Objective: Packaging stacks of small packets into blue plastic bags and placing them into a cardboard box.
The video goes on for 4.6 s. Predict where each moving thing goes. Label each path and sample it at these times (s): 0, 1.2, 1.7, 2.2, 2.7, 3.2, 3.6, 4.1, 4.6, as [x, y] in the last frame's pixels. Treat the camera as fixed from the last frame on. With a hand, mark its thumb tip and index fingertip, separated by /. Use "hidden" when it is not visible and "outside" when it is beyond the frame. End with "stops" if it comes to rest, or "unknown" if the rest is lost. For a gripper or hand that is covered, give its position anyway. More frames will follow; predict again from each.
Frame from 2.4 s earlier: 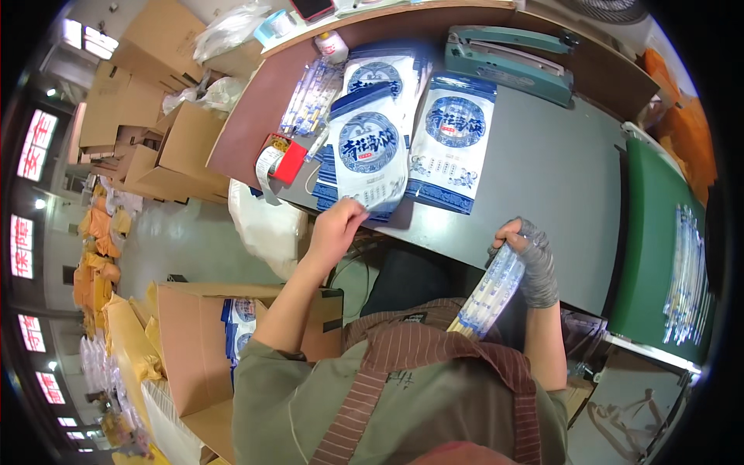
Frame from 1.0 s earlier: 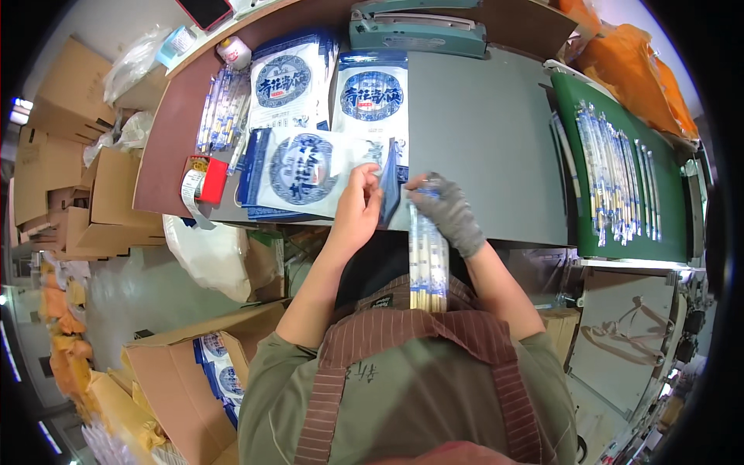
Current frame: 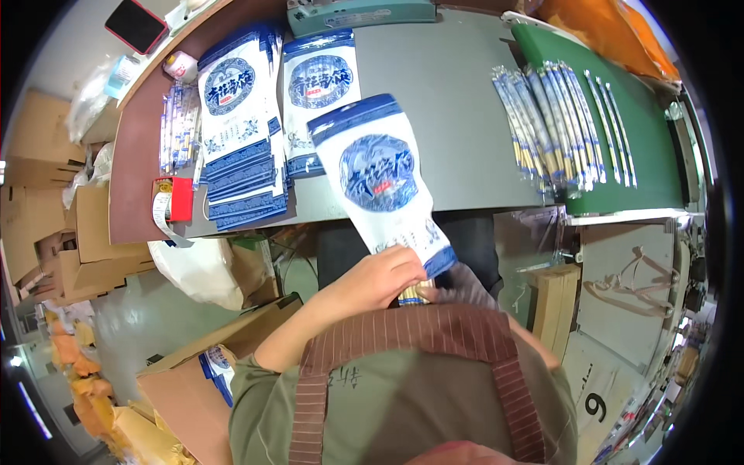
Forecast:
blue and white plastic bag: [381, 186] [318, 46] [321, 100] stops
bundle of wrapped chopsticks: [556, 128] [556, 128] [510, 94] [482, 117] [464, 15] [421, 200] [386, 233] [407, 238] [451, 250]
blue and white plastic bag: [235, 100] [235, 100] [235, 100] [235, 100] [235, 100] [235, 100] [211, 118] [239, 171] [328, 157]
left hand: [414, 276]/[420, 270] [261, 95]/[261, 90] [433, 162]/[424, 129] [478, 100]/[441, 73] [506, 108]/[416, 14] [458, 212]/[468, 208] [235, 187]/[234, 161] [260, 244]/[260, 225] [389, 142]/[373, 156]
right hand: [420, 287]/[413, 254] [402, 73]/[413, 66] [498, 127]/[530, 103] [518, 102]/[541, 96] [458, 56]/[468, 26] [428, 157]/[433, 101] [395, 162]/[397, 169] [418, 161]/[416, 170] [458, 176]/[453, 180]

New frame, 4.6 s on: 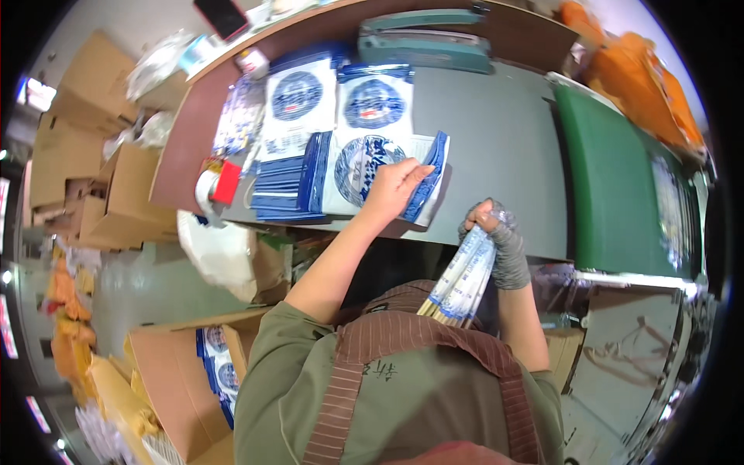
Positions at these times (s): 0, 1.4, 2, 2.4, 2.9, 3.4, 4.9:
bundle of wrapped chopsticks: [464, 273] [477, 279] [451, 283] [450, 302] [474, 197] [463, 278] hidden
blue and white plastic bag: [374, 174] [456, 171] [455, 147] [473, 202] [477, 115] [462, 186] [385, 117]
left hand: [429, 174]/[412, 184] [481, 237]/[485, 230] [471, 217]/[473, 211] [434, 287]/[442, 262] [467, 158]/[458, 157] [433, 240]/[422, 238] [359, 120]/[362, 110]
right hand: [483, 214]/[478, 218] [509, 229]/[500, 229] [453, 227]/[459, 212] [451, 306]/[449, 282] [494, 171]/[516, 164] [502, 247]/[517, 229] [448, 161]/[416, 174]

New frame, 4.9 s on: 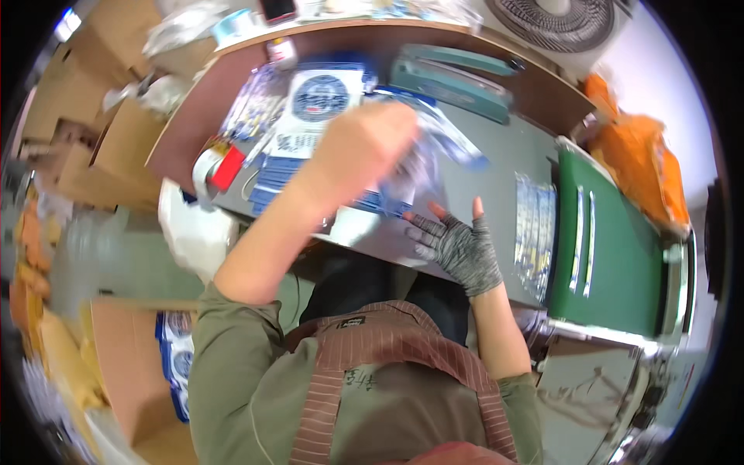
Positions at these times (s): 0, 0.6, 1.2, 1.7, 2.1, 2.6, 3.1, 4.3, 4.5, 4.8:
blue and white plastic bag: [421, 145] [210, 362] [209, 295] hidden hidden hidden hidden hidden hidden hidden
bundle of wrapped chopsticks: [535, 232] [535, 232] [535, 232] [535, 232] [540, 234] [475, 202] [467, 202] [423, 262] [414, 263] [416, 266]
blue and white plastic bag: [316, 109] [316, 109] [316, 109] [316, 109] [316, 109] [316, 109] [316, 109] [316, 109] [316, 109] [318, 143]
left hand: [402, 143]/[408, 134] [186, 374]/[200, 343] [207, 291]/[193, 307] [105, 288]/[85, 275] [531, 235]/[522, 193] [461, 196]/[460, 152] [464, 164]/[454, 158] [444, 291]/[445, 291] [341, 187]/[347, 168] [287, 219]/[301, 198]
right hand: [462, 200]/[427, 204] [196, 342]/[198, 328] [370, 250]/[372, 211] [530, 300]/[551, 304] [507, 280]/[540, 271] [463, 257]/[479, 225] [509, 197]/[528, 194] [437, 240]/[422, 220] [425, 225]/[419, 222] [426, 225]/[421, 222]

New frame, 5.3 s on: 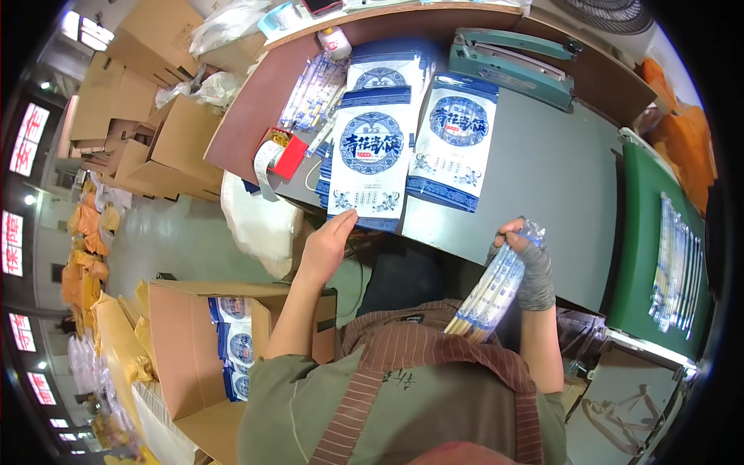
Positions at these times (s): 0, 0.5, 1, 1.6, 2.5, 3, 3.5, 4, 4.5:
bundle of wrapped chopsticks: [493, 285] [506, 298] [506, 295] [489, 288] hidden hidden hidden hidden hidden
blue and white plastic bag: [371, 157] [391, 140] [531, 173] [517, 164] [512, 245] [572, 162] [474, 133] stops
blue and white plastic bag: [381, 73] [381, 73] [381, 73] [381, 73] [381, 73] [381, 73] [393, 138] [398, 133] [398, 133]
bundle of wrapped chopsticks: [678, 267] [678, 267] [678, 267] [678, 267] [678, 267] [678, 267] [678, 267] [584, 217] [587, 216]
left hand: [349, 232]/[357, 217] [433, 158]/[416, 166] [512, 235]/[524, 231] [520, 232]/[529, 215] [453, 300]/[458, 285] [560, 54]/[572, 57] [435, 194]/[439, 176] [586, 209]/[572, 174] [578, 190]/[561, 156]
right hand: [510, 236]/[505, 229] [539, 255]/[534, 249] [537, 256]/[533, 245] [504, 241]/[505, 233] [499, 321]/[505, 292] [659, 123]/[643, 123] [504, 221]/[506, 200] [599, 219]/[622, 225] [613, 217]/[607, 223]

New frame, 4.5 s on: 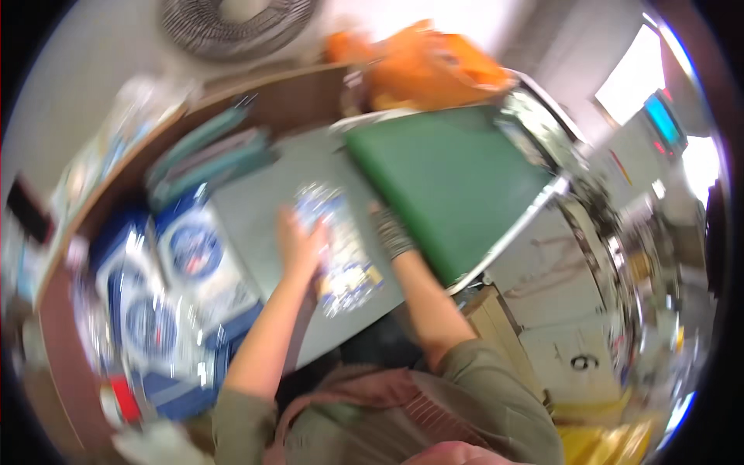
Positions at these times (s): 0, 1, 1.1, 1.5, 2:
blue and white plastic bag: [157, 331] [157, 331] [157, 331] [157, 331] [152, 364]
bundle of wrapped chopsticks: [335, 248] [294, 277] [341, 333] [342, 376] [342, 384]
left hand: [318, 221]/[285, 208] [307, 308]/[303, 289] [334, 347]/[335, 326] [234, 368]/[212, 350] [198, 410]/[183, 399]
right hand: [367, 200]/[368, 206] [286, 312]/[291, 234] [314, 307]/[320, 219] [307, 340]/[301, 336] [310, 341]/[306, 340]

